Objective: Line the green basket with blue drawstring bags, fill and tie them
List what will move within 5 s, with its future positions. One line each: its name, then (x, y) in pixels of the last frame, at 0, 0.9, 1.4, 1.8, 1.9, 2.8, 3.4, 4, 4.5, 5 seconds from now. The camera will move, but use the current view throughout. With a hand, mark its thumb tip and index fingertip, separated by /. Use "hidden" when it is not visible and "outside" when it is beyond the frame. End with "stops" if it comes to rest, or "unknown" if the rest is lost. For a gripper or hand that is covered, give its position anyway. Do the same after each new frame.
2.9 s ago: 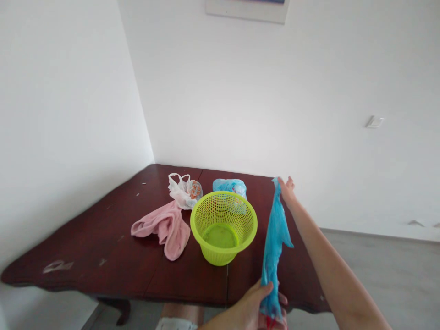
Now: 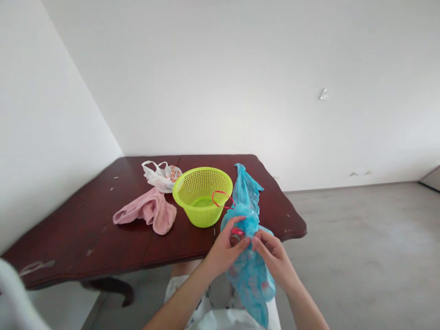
blue drawstring bag with contents: (247, 264) (251, 254) (249, 242) (245, 251) (244, 251) (233, 252) (235, 264) (241, 257) (245, 256) (250, 267)
left hand: (250, 238)/(244, 220) (235, 236)/(234, 216) (217, 228)/(216, 230) (227, 232)/(229, 232) (227, 230)/(229, 232) (201, 230)/(212, 219) (220, 227)/(220, 233) (187, 221)/(191, 240) (196, 218)/(193, 251) (246, 240)/(240, 244)
right hand: (254, 236)/(256, 251) (238, 232)/(244, 233) (262, 198)/(259, 205) (248, 211)/(246, 207) (246, 211)/(246, 206) (257, 207)/(256, 213) (232, 226)/(237, 235) (272, 200)/(272, 210) (275, 193)/(275, 211) (295, 217)/(290, 234)

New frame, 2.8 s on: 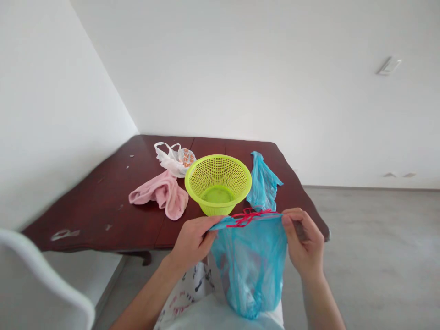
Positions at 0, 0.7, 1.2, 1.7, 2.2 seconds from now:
blue drawstring bag with contents: (250, 262) (253, 279) (262, 274) (271, 280) (274, 291)
left hand: (215, 229)/(228, 218) (238, 236)/(237, 240) (201, 226)/(204, 246) (211, 223)/(205, 257) (268, 253)/(259, 253)
right hand: (286, 217)/(283, 223) (253, 235)/(256, 244) (306, 209)/(301, 219) (320, 207)/(312, 228) (356, 253)/(336, 267)

